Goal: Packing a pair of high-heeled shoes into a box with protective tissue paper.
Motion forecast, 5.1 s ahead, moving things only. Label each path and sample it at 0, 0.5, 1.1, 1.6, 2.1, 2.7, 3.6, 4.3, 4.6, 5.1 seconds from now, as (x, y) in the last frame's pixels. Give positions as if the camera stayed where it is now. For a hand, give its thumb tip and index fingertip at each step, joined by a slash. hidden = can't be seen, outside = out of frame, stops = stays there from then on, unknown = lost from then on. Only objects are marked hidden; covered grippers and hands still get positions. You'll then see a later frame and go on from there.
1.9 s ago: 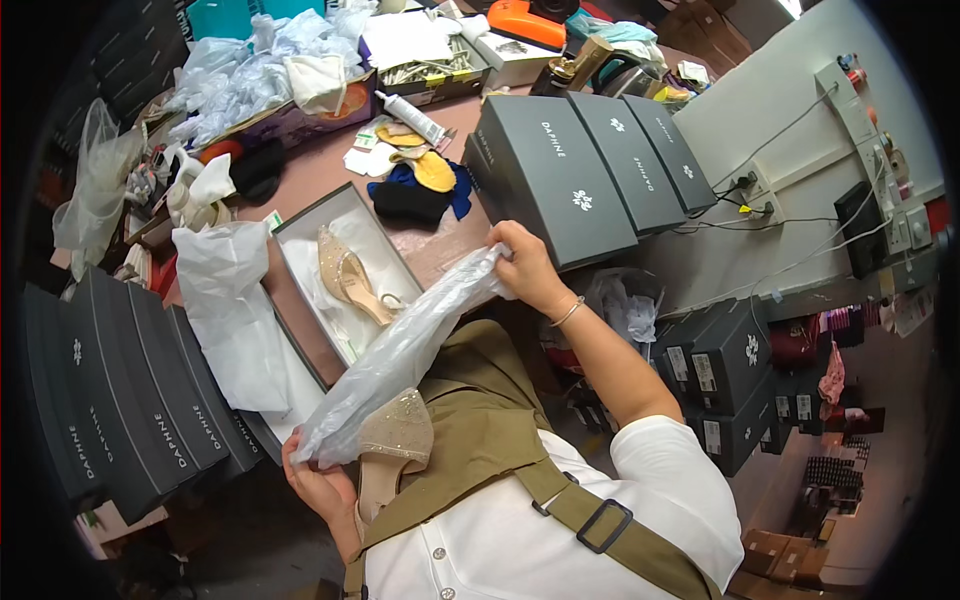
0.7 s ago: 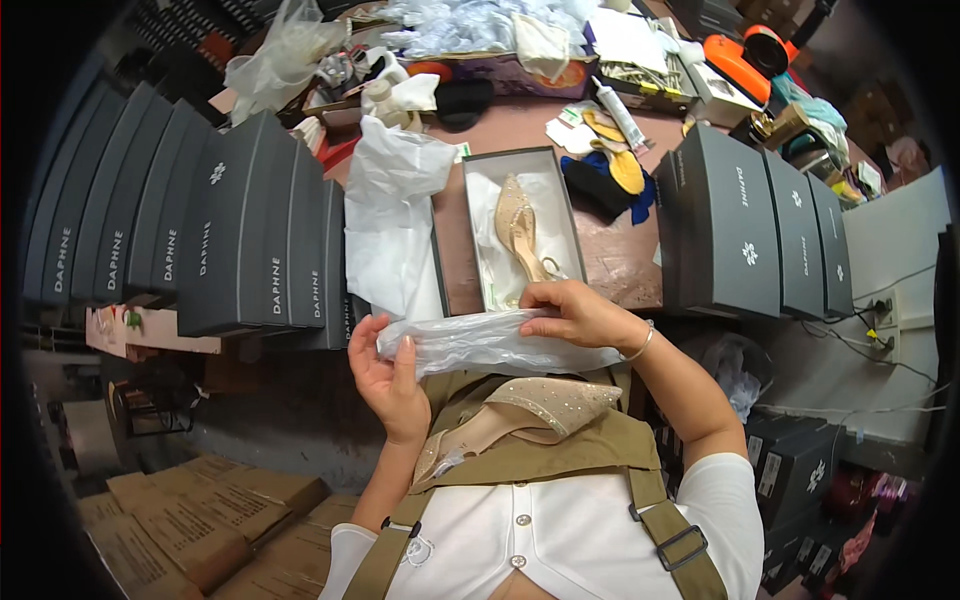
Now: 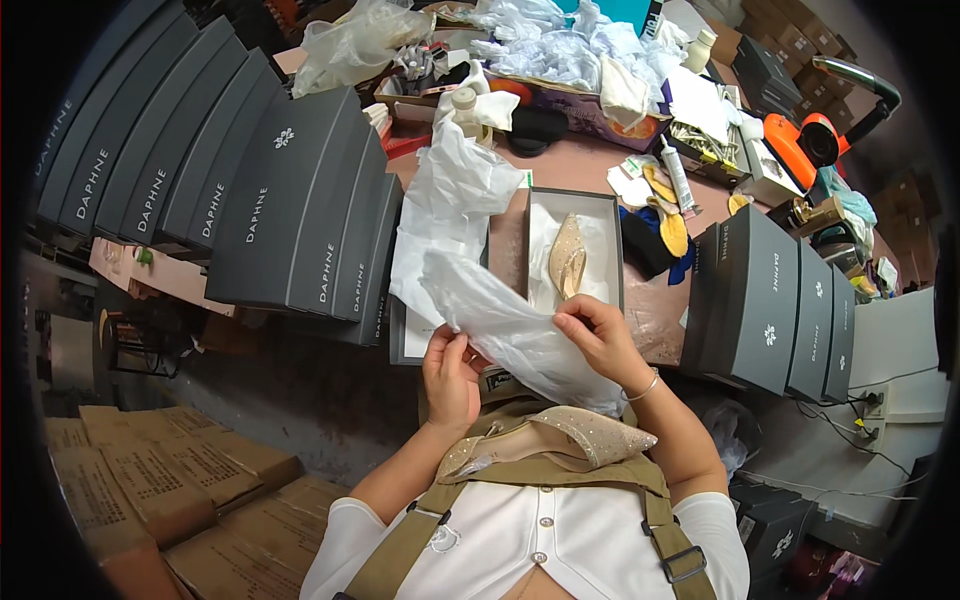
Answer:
glittery beige high-heeled shoe: (540, 441) (540, 441) (540, 441) (540, 441) (540, 441) (539, 414) (513, 365) (489, 391) (522, 400) (511, 403)
thin white tissue sheet: (518, 333) (525, 358) (514, 360) (520, 363) (513, 354) (530, 331) (525, 263) (528, 357) (551, 388) (551, 381)
left hand: (467, 336)/(465, 316) (500, 346)/(490, 328) (434, 327)/(433, 311) (434, 330)/(435, 313) (459, 347)/(451, 315) (526, 371)/(536, 353) (507, 342)/(525, 317) (514, 357)/(521, 317) (528, 395)/(538, 344) (519, 380)/(531, 340)
right hand: (557, 320)/(558, 321) (517, 337)/(526, 324) (598, 389)/(603, 378) (633, 435)/(635, 426) (568, 381)/(564, 341) (609, 402)/(596, 386) (588, 302)/(578, 261) (565, 387)/(559, 353) (595, 359)/(588, 355) (605, 362)/(608, 364)

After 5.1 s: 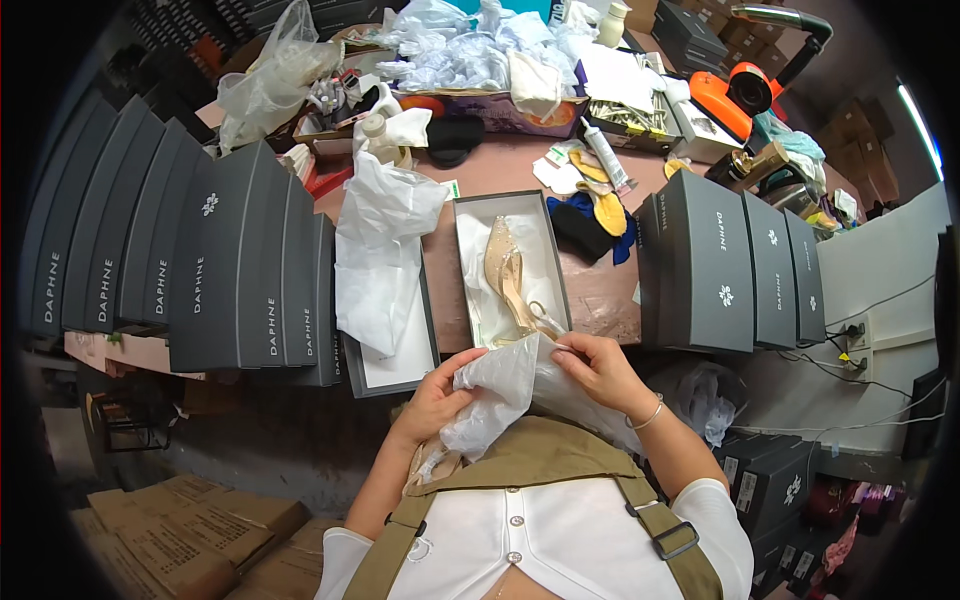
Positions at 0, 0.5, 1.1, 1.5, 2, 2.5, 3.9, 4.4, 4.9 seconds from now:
glittery beige high-heeled shoe: (468, 417) (454, 354) (481, 378) (478, 379) (500, 387) (496, 381) (489, 374) (481, 370) (470, 374)
thin white tissue sheet: (507, 387) (481, 300) (514, 311) (506, 303) (475, 296) (482, 331) (471, 302) (461, 305) (454, 298)
left hand: (476, 392)/(481, 350) (441, 323)/(426, 269) (483, 336)/(465, 289) (469, 333)/(445, 295) (471, 339)/(450, 304) (472, 349)/(453, 297) (473, 331)/(461, 290) (459, 344)/(451, 293) (467, 320)/(460, 291)
right hand: (556, 359)/(561, 360) (501, 276)/(498, 285) (516, 276)/(518, 245) (524, 276)/(529, 273) (458, 341)/(461, 336) (511, 396)/(495, 366) (498, 344)/(501, 294) (502, 347)/(507, 339) (493, 338)/(489, 292)

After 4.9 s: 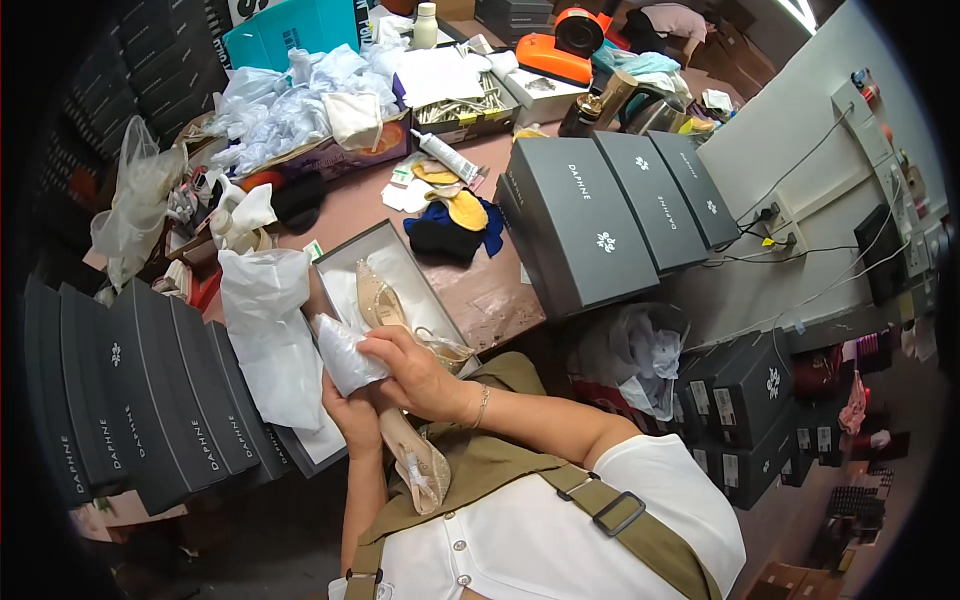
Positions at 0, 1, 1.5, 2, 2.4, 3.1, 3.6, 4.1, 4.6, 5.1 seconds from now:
glittery beige high-heeled shoe: (390, 420) (271, 403) (246, 371) stops
thin white tissue sheet: (346, 355) (273, 337) (259, 339) stops
thin white tissue sheet: hidden hidden hidden hidden hidden (348, 102) (402, 244) (588, 207) (552, 200) (496, 204)
thin white tissue sheet: hidden hidden hidden hidden hidden (310, 81) (270, 314) (184, 125) (275, 142) (285, 103)
left hand: (362, 373)/(345, 349) (275, 374)/(245, 344) (407, 342)/(378, 321) (428, 357)/(417, 331) (432, 363)/(424, 343) (338, 317)/(313, 295) (228, 341)/(246, 329) (127, 143)/(146, 134) (288, 162)/(285, 166) (303, 156)/(298, 126)
right hand: (387, 382)/(360, 344) (417, 338)/(415, 309) (431, 397)/(430, 369) (404, 85)/(408, 81) (385, 78)/(396, 85) (362, 62)/(360, 67) (459, 210)/(447, 209) (650, 170)/(647, 163) (588, 173)/(579, 182) (525, 177)/(519, 187)

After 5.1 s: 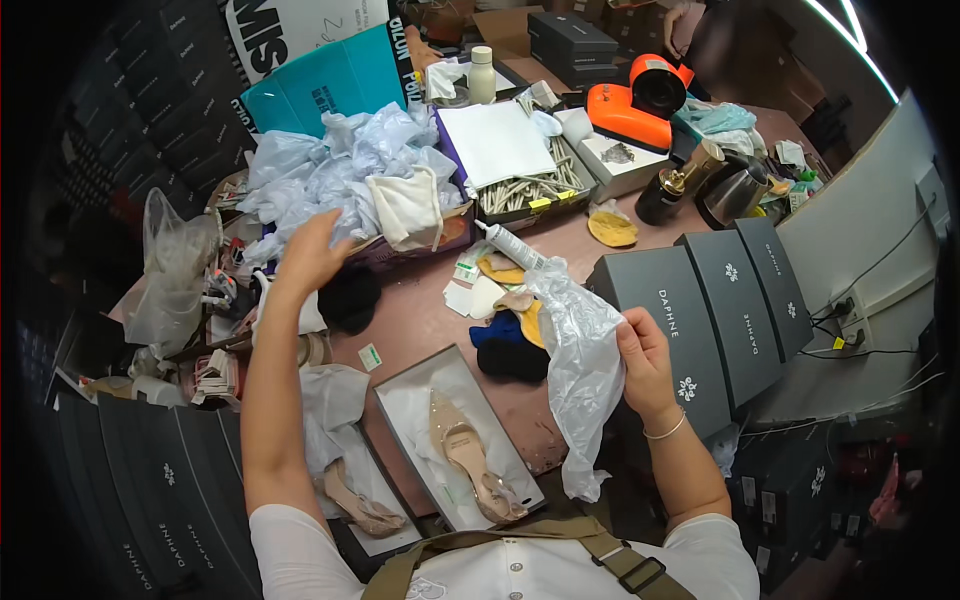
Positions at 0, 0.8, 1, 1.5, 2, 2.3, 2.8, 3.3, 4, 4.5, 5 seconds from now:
thin white tissue sheet: (581, 357) (469, 539) (476, 526) (466, 505) (453, 515) (452, 516) (418, 548) (420, 545) (596, 399) (506, 361) (494, 496)
left hand: (351, 258)/(341, 219) (391, 547)/(382, 537) (372, 542)/(365, 532) (350, 522)/(346, 508) (300, 529)/(318, 518) (340, 541)/(340, 538) (314, 579)/(321, 564) (316, 534)/(314, 512) outside (474, 597)/(485, 599) (409, 580)/(400, 566)
right hand: (616, 327)/(607, 334) (569, 506)/(558, 492) (584, 467)/(585, 465) (587, 445)/(586, 430) (605, 445)/(604, 446) (608, 456)/(601, 453) (500, 526)/(484, 508) (574, 516)/(571, 467) (580, 451)/(573, 449) (518, 421)/(514, 421) (554, 510)/(547, 498)

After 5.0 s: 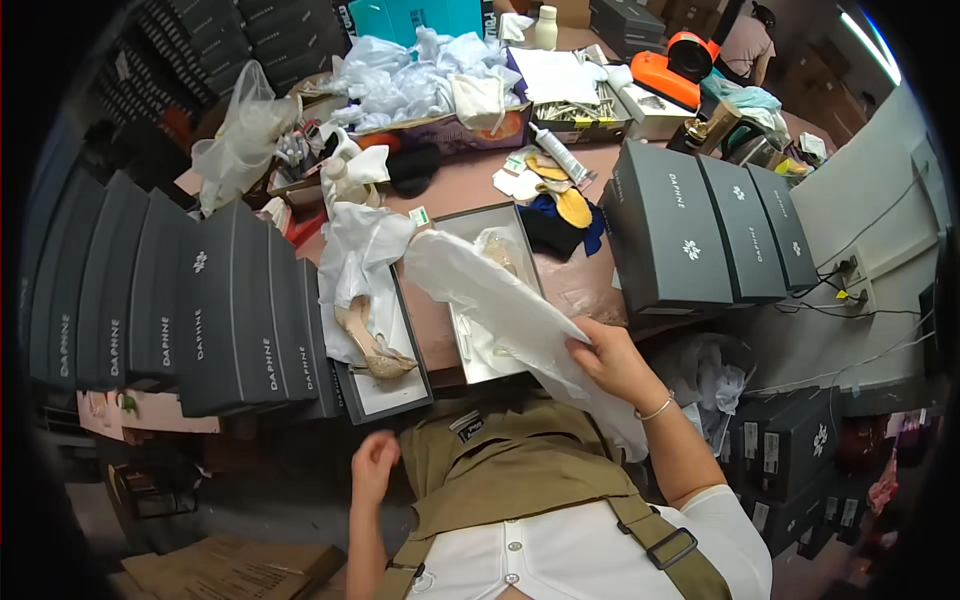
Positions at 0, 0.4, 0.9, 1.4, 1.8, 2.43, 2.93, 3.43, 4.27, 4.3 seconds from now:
glittery beige high-heeled shoe: (501, 267) (501, 267) (501, 267) (505, 297) (477, 427) (509, 429) (496, 431) (470, 445) (484, 438) (482, 438)
thin white tissue sheet: (518, 322) (496, 382) (474, 340) (570, 270) (468, 320) (484, 358) (465, 381) (498, 420) stops
left hand: (401, 453)/(394, 440) (424, 336)/(424, 321) (407, 304)/(411, 288) (512, 307)/(519, 311) (460, 407)/(494, 392) (510, 400)/(514, 367) (496, 401)/(504, 384) (491, 400)/(482, 358) (474, 434)/(476, 390) (472, 433)/(472, 389)
right hand: (572, 347)/(567, 335) (564, 416)/(556, 398) (545, 349)/(541, 326) (627, 292)/(619, 274) (530, 342)/(515, 329) (551, 361)/(540, 353) (544, 350)/(535, 341) (518, 410)/(509, 403) (524, 372)/(524, 369) (524, 372)/(524, 368)

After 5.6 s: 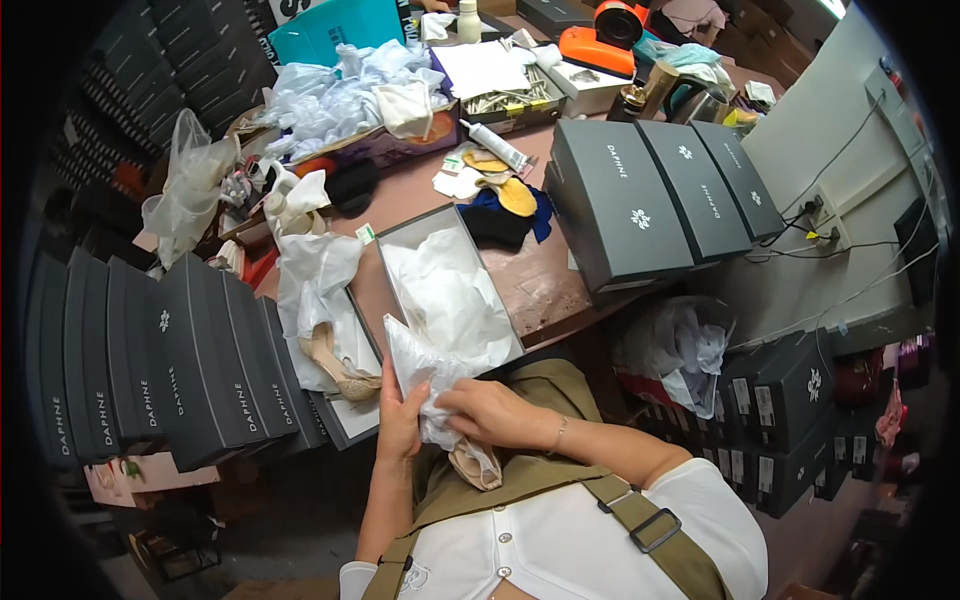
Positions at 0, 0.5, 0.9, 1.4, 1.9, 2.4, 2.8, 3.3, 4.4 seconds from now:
glittery beige high-heeled shoe: (329, 357) (329, 357) (329, 357) (329, 357) (329, 357) (329, 357) (334, 363) (301, 299) (385, 383)
glittery beige high-heeled shoe: (449, 417) (449, 412) (459, 405) (442, 403) (444, 406) (430, 358) (441, 328) (419, 231) (445, 358)
thin white tissue sheet: (312, 309) (312, 309) (312, 309) (312, 309) (312, 309) (312, 309) (315, 316) hidden (421, 444)
thin white tissue sheet: (425, 375) (408, 355) (421, 351) (434, 344) (430, 344) (391, 307) (421, 280) hidden (472, 415)
left hand: (427, 387)/(396, 347) (421, 382)/(389, 348) (433, 378)/(406, 349) (447, 356)/(420, 322) (433, 377)/(412, 331) (405, 338)/(373, 301) (344, 378)/(352, 360) (318, 334)/(311, 309) (355, 357)/(396, 353)
right hand: (453, 428)/(439, 404) (441, 370)/(427, 337) (457, 374)/(432, 337) (453, 376)/(443, 322) (444, 371)/(430, 307) (457, 354)/(417, 334) (460, 332)/(454, 325) (437, 283)/(433, 277) (449, 326)/(427, 348)

